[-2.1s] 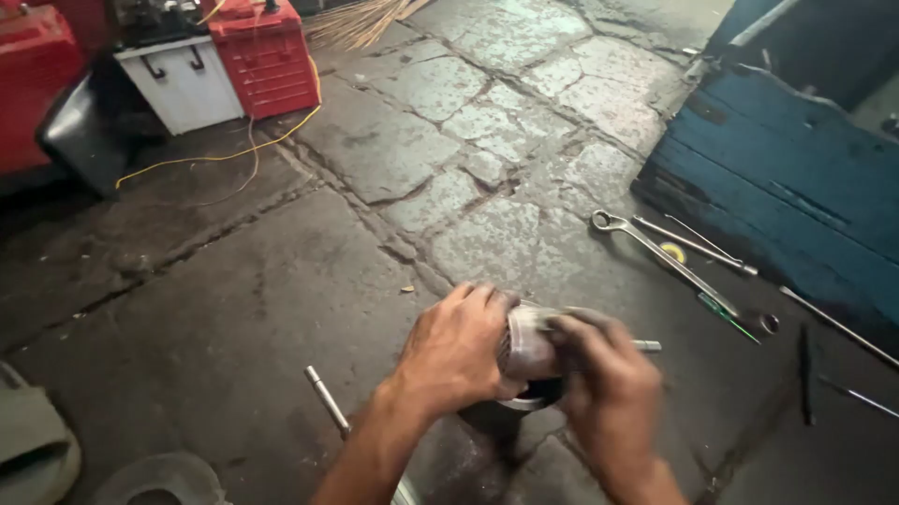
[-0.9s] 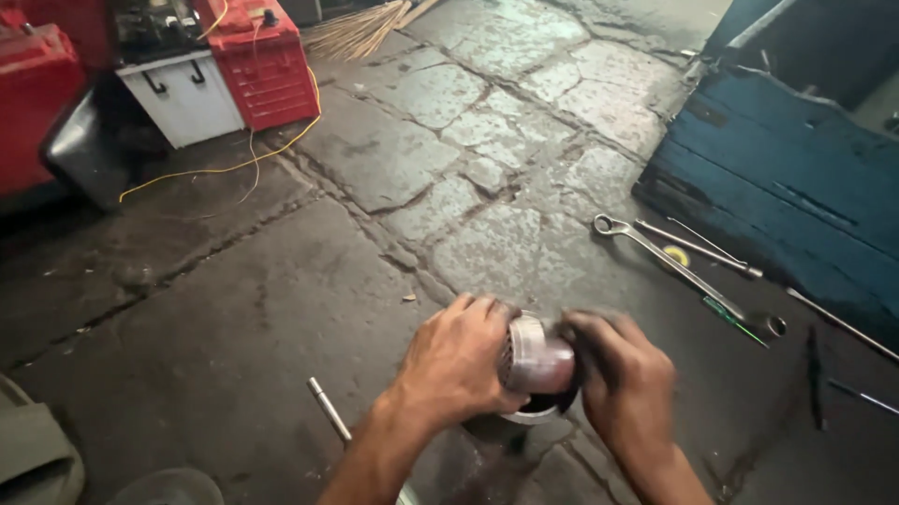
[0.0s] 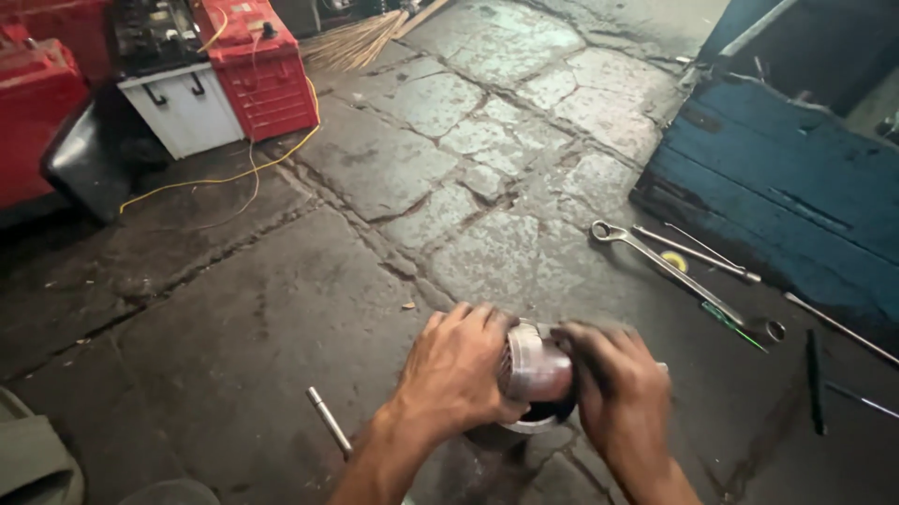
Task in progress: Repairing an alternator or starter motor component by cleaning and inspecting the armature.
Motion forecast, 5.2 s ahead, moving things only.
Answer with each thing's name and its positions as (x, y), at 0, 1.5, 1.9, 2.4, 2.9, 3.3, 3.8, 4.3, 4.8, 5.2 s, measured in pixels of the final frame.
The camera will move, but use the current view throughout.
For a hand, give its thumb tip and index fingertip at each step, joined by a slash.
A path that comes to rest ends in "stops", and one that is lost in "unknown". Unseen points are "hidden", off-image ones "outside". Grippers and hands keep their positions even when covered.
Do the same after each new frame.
dark folded sandpaper: (582, 353) (598, 340) (656, 395) (641, 456) (628, 452) (586, 382) (566, 374) (569, 382) (567, 380) (559, 369)
left hand: (518, 405)/(509, 332) (517, 408)/(514, 326) (618, 410)/(573, 328) outside/(620, 423) (585, 496)/(552, 493) (505, 355)/(505, 324) (531, 340)/(515, 336) (546, 341)/(514, 339) (528, 330)/(513, 340) (528, 334)/(513, 344)
right hand: (576, 354)/(562, 329) (605, 330)/(584, 325) (699, 361)/(669, 352) (686, 439)/(671, 431) (642, 428)/(670, 384) (585, 364)/(594, 354) (567, 373)/(575, 356) (564, 381)/(571, 360) (565, 379)/(565, 349) (555, 361)/(559, 338)

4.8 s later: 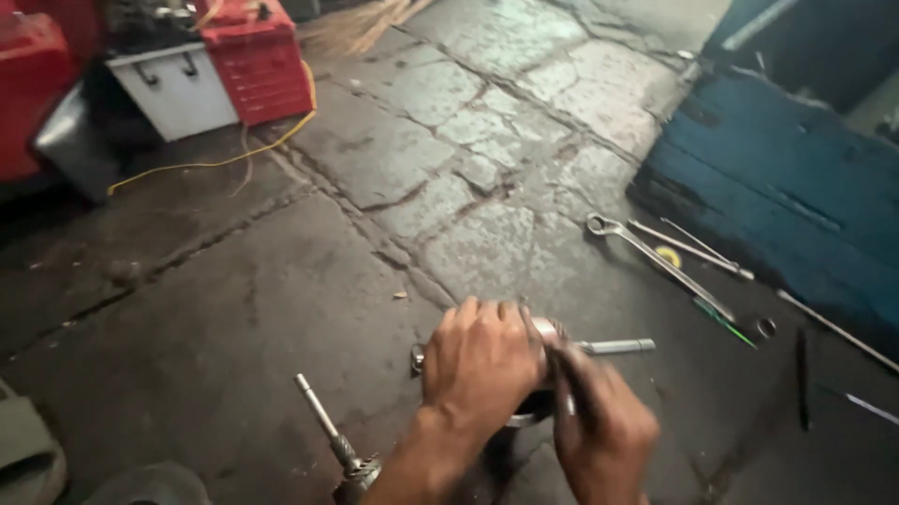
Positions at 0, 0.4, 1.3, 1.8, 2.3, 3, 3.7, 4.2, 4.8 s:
dark folded sandpaper: (560, 369) (553, 358) (557, 372) (554, 387) (554, 372) (563, 383) (569, 398) (556, 381) (565, 399)
left hand: (523, 319)/(508, 329) (522, 323)/(507, 333) (527, 325)/(507, 324) (535, 329)/(509, 325) (532, 331)/(511, 328) (535, 333)/(515, 329) (537, 331)/(516, 326) (536, 327)/(516, 323) (532, 323)/(514, 326)
right hand: (558, 368)/(560, 338) (548, 351)/(554, 328) (564, 388)/(555, 342) (561, 406)/(554, 365) (551, 370)/(548, 328) (558, 384)/(558, 339) (567, 400)/(558, 342) (562, 387)/(552, 331) (564, 400)/(557, 347)

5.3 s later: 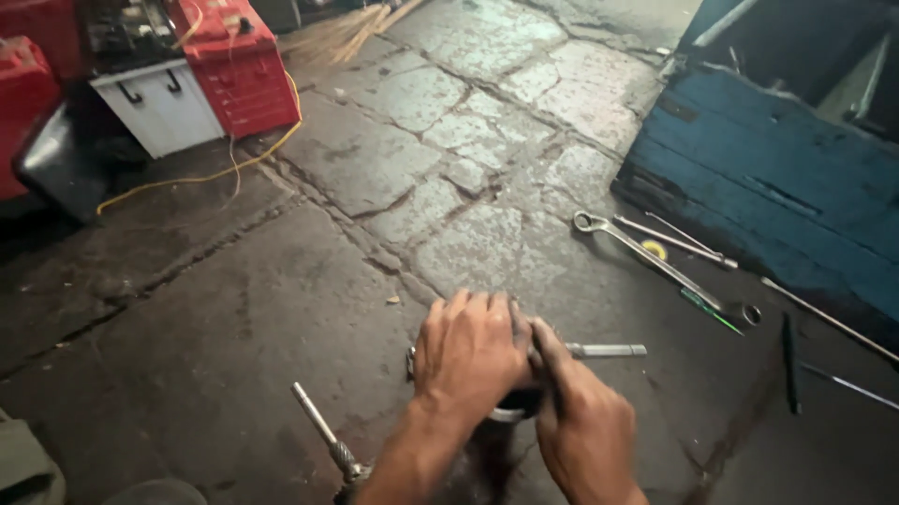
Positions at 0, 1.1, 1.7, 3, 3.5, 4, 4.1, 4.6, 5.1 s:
dark folded sandpaper: (544, 369) (541, 371) (548, 407) (620, 432) (617, 448) (605, 445) (598, 443) (543, 369) (548, 378)
left hand: (524, 317)/(505, 318) (521, 315)/(506, 318) (516, 311)/(503, 316) (533, 391)/(505, 332) (510, 408)/(507, 333) (510, 405)/(505, 328) (504, 400)/(508, 329) (512, 401)/(501, 339) (513, 396)/(507, 343)
right hand: (549, 380)/(538, 322) (544, 375)/(535, 322) (543, 409)/(543, 364) (641, 425)/(621, 405) (641, 447)/(621, 427) (625, 445)/(600, 426) (617, 440)/(592, 421) (553, 382)/(554, 346) (548, 377)/(543, 334)

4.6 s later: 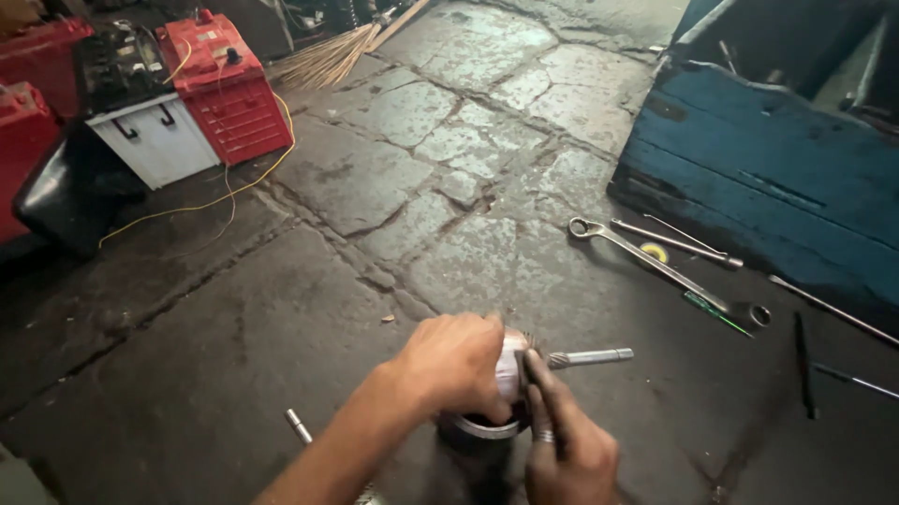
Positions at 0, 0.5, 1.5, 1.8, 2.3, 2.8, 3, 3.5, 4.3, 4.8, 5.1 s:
dark folded sandpaper: (525, 379) (530, 388) (529, 384) (521, 367) (528, 378) (531, 391) (523, 373) (530, 386) (529, 397) (528, 392) (521, 369)
left hand: (495, 415)/(483, 348) (496, 409)/(490, 352) (498, 410)/(494, 350) (497, 406)/(485, 344) (495, 408)/(480, 353) (496, 412)/(484, 350) (493, 414)/(481, 348) (496, 414)/(481, 350) (483, 385)/(491, 332) (493, 409)/(494, 346) (491, 402)/(487, 344)
right hand: (537, 392)/(536, 354) (531, 387)/(522, 342) (535, 396)/(524, 341) (525, 371)/(514, 324) (529, 388)/(522, 338) (532, 397)/(519, 346) (523, 372)/(510, 327) (534, 392)/(522, 338) (528, 399)/(523, 352) (537, 396)/(515, 335) (521, 366)/(510, 321)

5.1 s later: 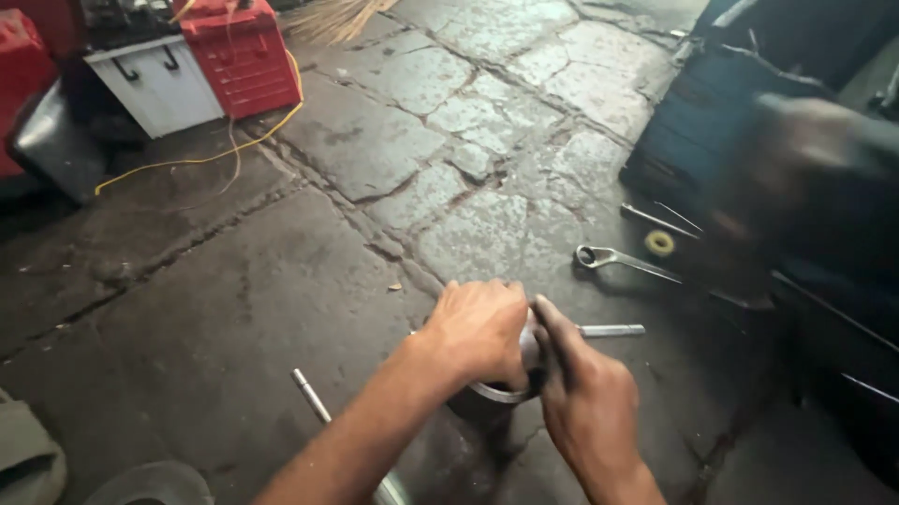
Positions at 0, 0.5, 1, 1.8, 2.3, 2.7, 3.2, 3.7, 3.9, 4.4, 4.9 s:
copper-wound motor armature: (525, 341) (526, 336) (527, 340) (529, 340) (517, 345) (519, 343) (521, 343) (528, 336) (526, 330) (497, 320) (487, 317)
dark folded sandpaper: (549, 348) (552, 363) (554, 372) (555, 363) (533, 346) (533, 341) (537, 347) (550, 361) (546, 364) (544, 331) (533, 310)
left hand: (514, 379)/(511, 322) (514, 383)/(521, 323) (513, 384)/(525, 330) (513, 384)/(520, 333) (511, 372)/(501, 322) (510, 364)/(506, 323) (510, 373)/(501, 324) (511, 375)/(503, 330) (512, 372)/(501, 325) (540, 450)/(520, 335) outside
right hand: (549, 345)/(542, 300) (555, 366)/(545, 311) (553, 379)/(544, 322) (547, 367)/(544, 317) (533, 344)/(526, 300) (536, 345)/(528, 299) (536, 343)/(531, 301) (542, 360)/(541, 315) (543, 363)/(539, 317) (540, 345)/(530, 322) (525, 308)/(516, 278)

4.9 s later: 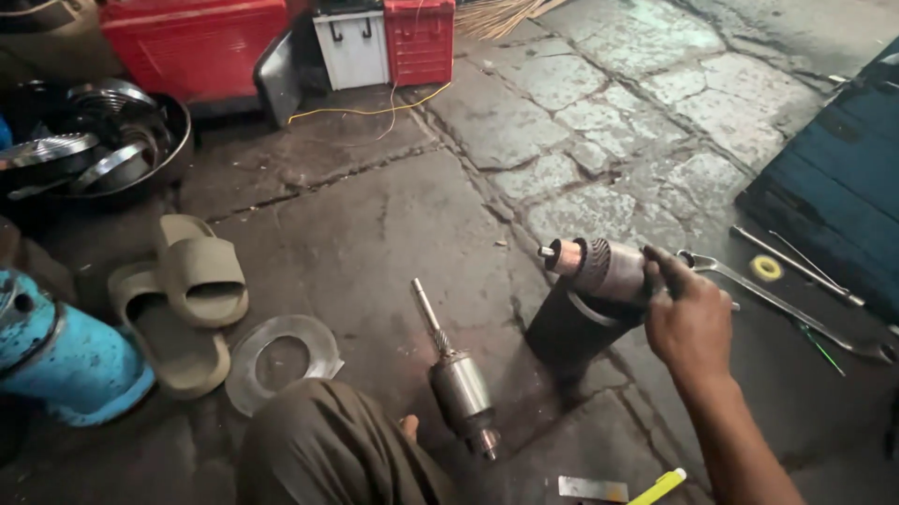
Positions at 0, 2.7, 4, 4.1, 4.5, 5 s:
copper-wound motor armature: (612, 271) (628, 274) (632, 294) stops
dark folded sandpaper: (657, 272) (674, 277) (672, 304) (672, 301) (670, 302) (671, 314)
left hand: (635, 504)/(624, 450) outside/(704, 495) (616, 305)/(641, 255) (615, 304)/(638, 261) (613, 306)/(623, 274) (621, 302)/(624, 275)
right hand: (651, 267)/(647, 244) (669, 270)/(663, 249) (661, 300)/(670, 281) (665, 298)/(672, 282) (659, 290)/(662, 283) (661, 303)/(663, 296)

